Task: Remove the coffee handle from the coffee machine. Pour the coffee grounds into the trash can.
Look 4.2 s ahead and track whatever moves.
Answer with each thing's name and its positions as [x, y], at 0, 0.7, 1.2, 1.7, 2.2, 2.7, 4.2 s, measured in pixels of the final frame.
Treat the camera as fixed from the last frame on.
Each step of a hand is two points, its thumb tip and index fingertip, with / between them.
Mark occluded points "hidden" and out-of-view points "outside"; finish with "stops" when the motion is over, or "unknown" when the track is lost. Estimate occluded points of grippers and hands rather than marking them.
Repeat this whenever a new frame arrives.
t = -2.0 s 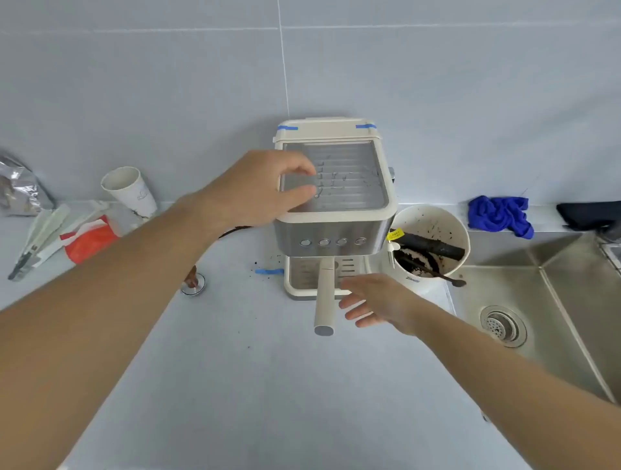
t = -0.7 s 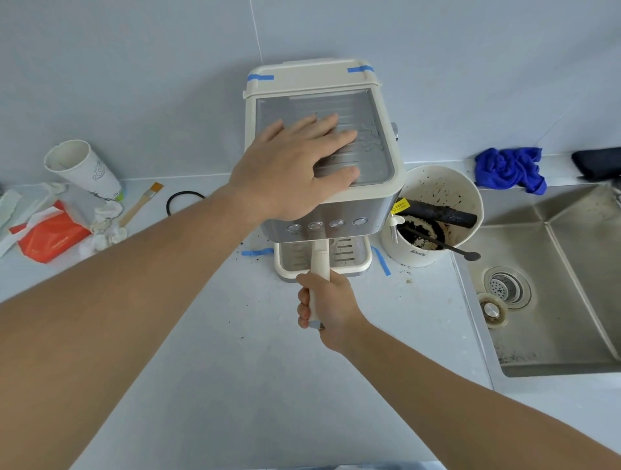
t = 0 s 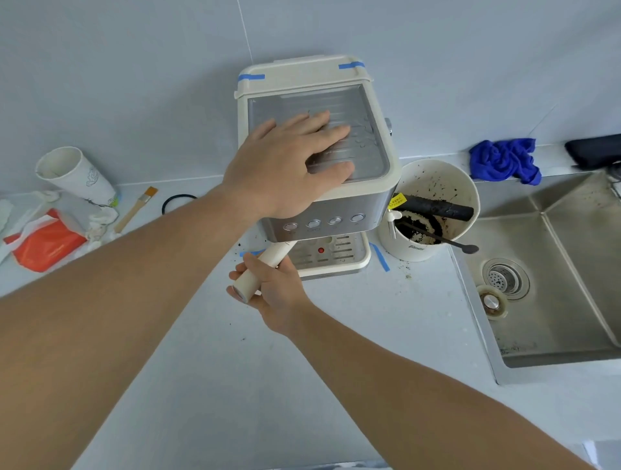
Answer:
portafilter with cream handle: [279, 250] [273, 251] [315, 287] [364, 311] [432, 314] [532, 288] [484, 205]
left hand: [348, 161]/[348, 123] [347, 162]/[345, 123] [347, 163]/[345, 124] [346, 164]/[345, 124] [345, 163]/[342, 123] [368, 140]/[359, 116] [379, 130]/[362, 106]
right hand: [240, 258]/[248, 256] [239, 253]/[247, 253] [287, 310]/[296, 306] [365, 356]/[356, 341] [444, 369]/[418, 349] [551, 332]/[499, 308] [496, 229]/[494, 197]

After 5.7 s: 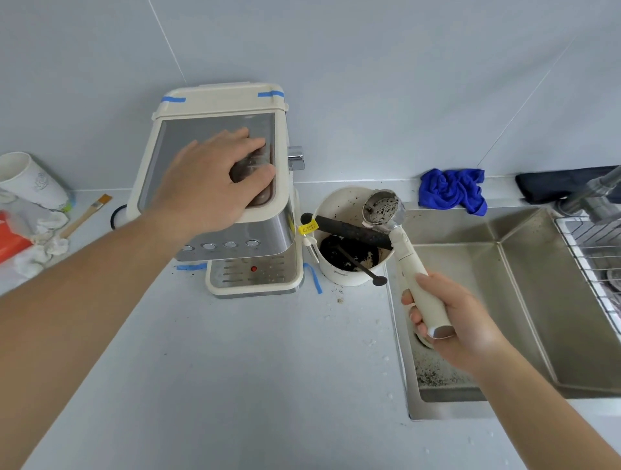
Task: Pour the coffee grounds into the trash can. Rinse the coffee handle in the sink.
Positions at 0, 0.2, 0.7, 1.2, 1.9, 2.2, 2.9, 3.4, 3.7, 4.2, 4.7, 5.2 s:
portafilter with cream handle: [409, 260] [407, 262] [434, 271] [471, 279] [511, 308] [523, 305] [530, 288] [548, 278] [547, 272] [549, 268] [544, 268] [542, 266]
left hand: [271, 163]/[265, 141] [272, 164]/[263, 151] [275, 165]/[271, 150] [407, 249]/[411, 239] [509, 289]/[500, 287] [516, 292]/[519, 285] [528, 280]/[534, 273] [544, 273]/[554, 263] [547, 267]/[551, 256] [546, 264]/[553, 252] [540, 264]/[547, 252] [540, 261]/[544, 250]
right hand: [412, 281]/[407, 285] [409, 282]/[391, 279] [436, 290]/[416, 289] [478, 302]/[449, 295] [521, 331]/[495, 325] [528, 330]/[513, 324] [554, 307]/[543, 291] [611, 234]/[598, 231] outside outside outside outside

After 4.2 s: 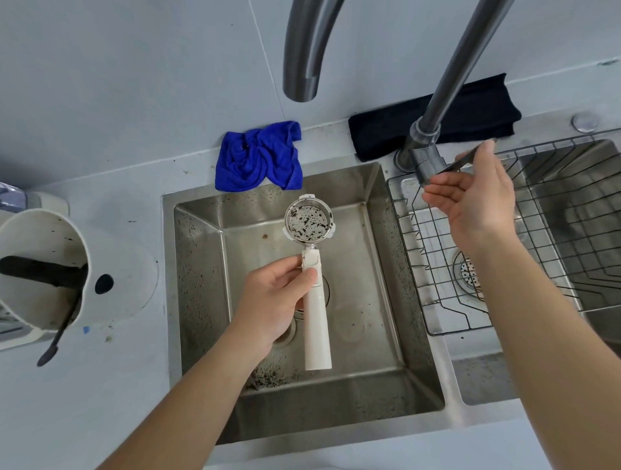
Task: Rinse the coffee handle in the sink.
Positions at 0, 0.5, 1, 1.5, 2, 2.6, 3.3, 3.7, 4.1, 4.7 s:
portafilter with cream handle: [313, 281] [310, 280] [308, 277] [309, 276] [315, 259] [315, 233] [332, 237] [339, 240] [346, 235] [343, 240]
left hand: [315, 273]/[318, 258] [311, 272]/[314, 257] [310, 269]/[312, 254] [310, 265]/[311, 252] [317, 246]/[320, 234] [313, 226]/[318, 210] [321, 227]/[336, 221] [330, 220]/[345, 216] [333, 216]/[348, 215] [332, 223]/[339, 217]
right hand: [488, 141]/[458, 158] [488, 149]/[457, 165] [488, 155]/[458, 171] [486, 164]/[455, 168] [353, 265]/[345, 272] [313, 280]/[315, 261] [336, 281]/[348, 260] [337, 285]/[356, 264] [343, 274]/[357, 255] [351, 271]/[351, 268]

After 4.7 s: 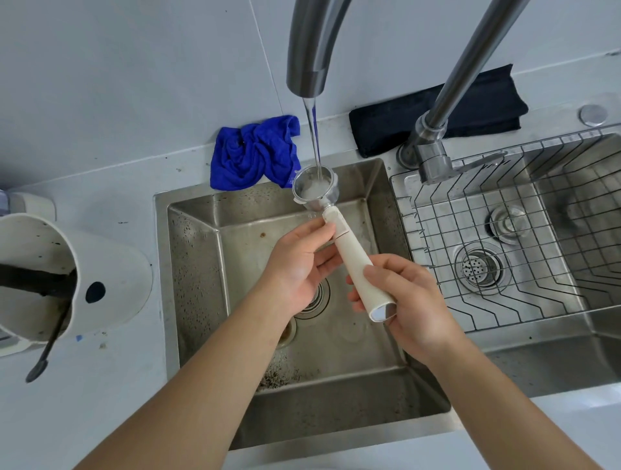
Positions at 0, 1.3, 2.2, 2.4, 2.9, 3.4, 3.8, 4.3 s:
portafilter with cream handle: [347, 242] [326, 251] [335, 242] [337, 242] [331, 251] [333, 234] [327, 209] [323, 187]
left hand: [335, 224]/[342, 217] [333, 245]/[317, 224] [326, 233]/[329, 213] [328, 227]/[334, 214] [329, 236]/[325, 216] [329, 225]/[332, 206] [316, 199]/[327, 179] [312, 173]/[317, 152]
right hand: [357, 276]/[356, 272] [333, 304]/[319, 273] [341, 299]/[339, 260] [343, 291]/[342, 259] [340, 302]/[329, 269] [332, 286]/[338, 250] [332, 258]/[342, 223] [340, 233]/[344, 200]

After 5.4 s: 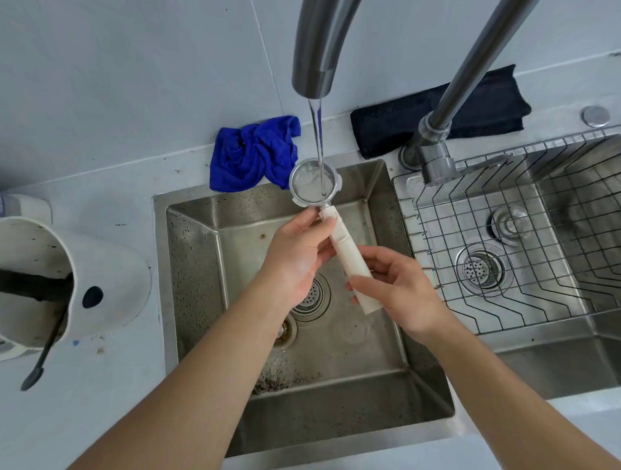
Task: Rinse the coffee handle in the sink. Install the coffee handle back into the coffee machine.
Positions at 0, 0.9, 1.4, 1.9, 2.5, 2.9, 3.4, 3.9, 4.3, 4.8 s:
portafilter with cream handle: [342, 237] [335, 217] [322, 201] [314, 221] [294, 262] [291, 272] [292, 268] [302, 260] [293, 280] [267, 320]
left hand: [337, 222]/[341, 206] [329, 202]/[321, 189] [325, 192]/[315, 174] [312, 204]/[303, 187] [294, 239]/[287, 224] [286, 249]/[287, 237] [284, 241]/[298, 237] [287, 237]/[298, 226] [279, 256]/[293, 243] [263, 301]/[268, 286]
right hand: [349, 281]/[346, 253] [344, 257]/[337, 241] [328, 243]/[321, 228] [365, 243]/[361, 219] [452, 207]/[470, 180] [446, 203]/[469, 173] [450, 188]/[471, 159] [413, 221]/[412, 201] [301, 317]/[294, 305] [279, 360]/[275, 341]

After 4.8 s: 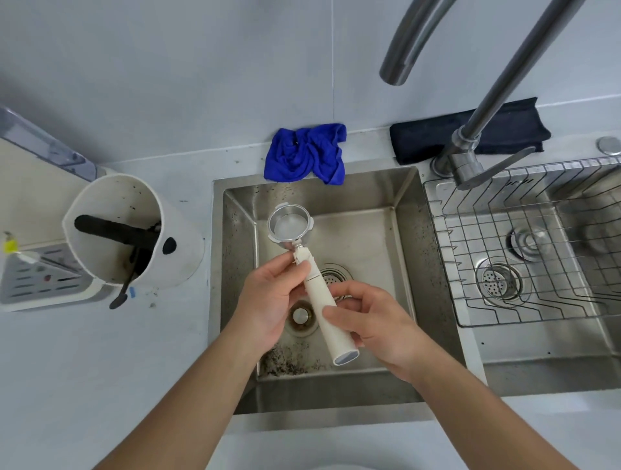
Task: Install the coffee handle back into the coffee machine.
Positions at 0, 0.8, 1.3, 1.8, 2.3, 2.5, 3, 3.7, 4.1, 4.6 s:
portafilter with cream handle: [312, 280] [215, 340] [130, 394] [30, 419] outside outside outside outside outside outside
left hand: [309, 265]/[315, 253] [216, 326]/[218, 297] [130, 380]/[138, 345] [38, 403]/[20, 384] outside outside outside outside outside outside
right hand: [322, 313]/[318, 298] [204, 399]/[212, 359] [113, 456]/[130, 407] outside/[35, 432] outside outside outside outside outside outside

